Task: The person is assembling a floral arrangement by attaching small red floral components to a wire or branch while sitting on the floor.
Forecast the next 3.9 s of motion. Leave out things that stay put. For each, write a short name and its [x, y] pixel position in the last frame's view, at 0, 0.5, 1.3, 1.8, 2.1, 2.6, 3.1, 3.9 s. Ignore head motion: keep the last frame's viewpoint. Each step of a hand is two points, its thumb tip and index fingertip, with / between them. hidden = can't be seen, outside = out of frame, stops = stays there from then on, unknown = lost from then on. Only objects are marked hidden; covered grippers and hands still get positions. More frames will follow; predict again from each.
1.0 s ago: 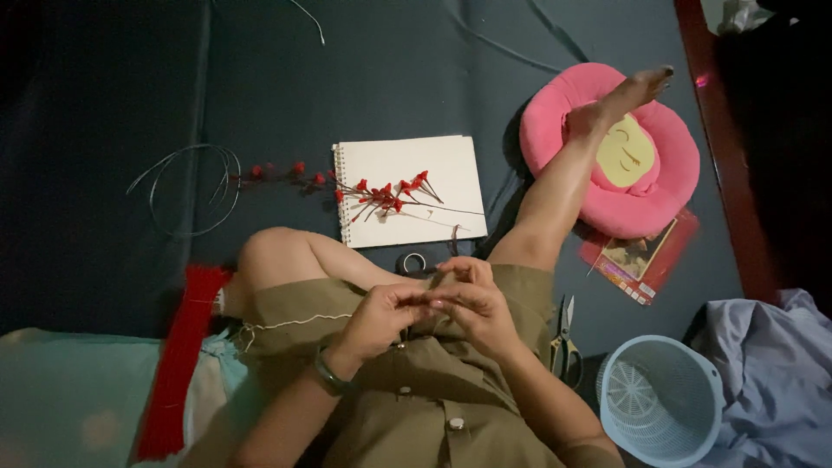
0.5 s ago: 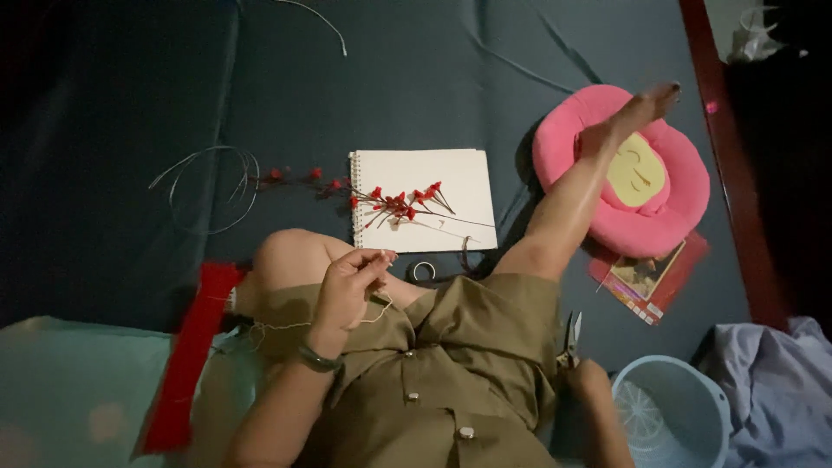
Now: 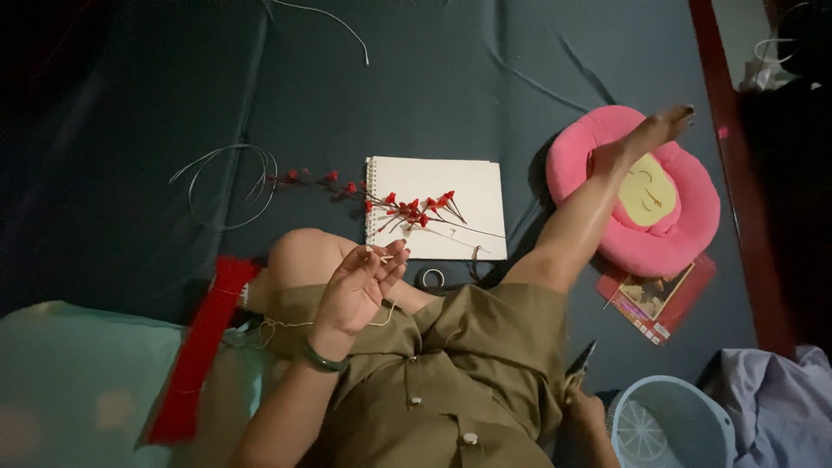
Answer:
gold-handled scissors: [577, 374] [467, 338] [417, 315] [597, 308] [588, 350] [574, 354] stops
long white string: [299, 325] [300, 332] [298, 332] [185, 274] [178, 288] [169, 307] stops
short piece of white string: hidden hidden hidden hidden [176, 315] [368, 279] [414, 294] [472, 252]
left hand: [375, 259]/[379, 257] [384, 271]/[388, 269] [401, 287]/[400, 289] [106, 293]/[108, 286] [169, 315]/[164, 307] [374, 280]/[367, 279] [397, 286]/[393, 288] [349, 300]/[347, 295]
right hand: [561, 390]/[558, 398] [458, 333]/[446, 353] [419, 334]/[407, 369] [586, 312]/[572, 313] [575, 356]/[584, 373] [568, 354]/[594, 362] [404, 303]/[409, 275] [445, 262]/[447, 263]

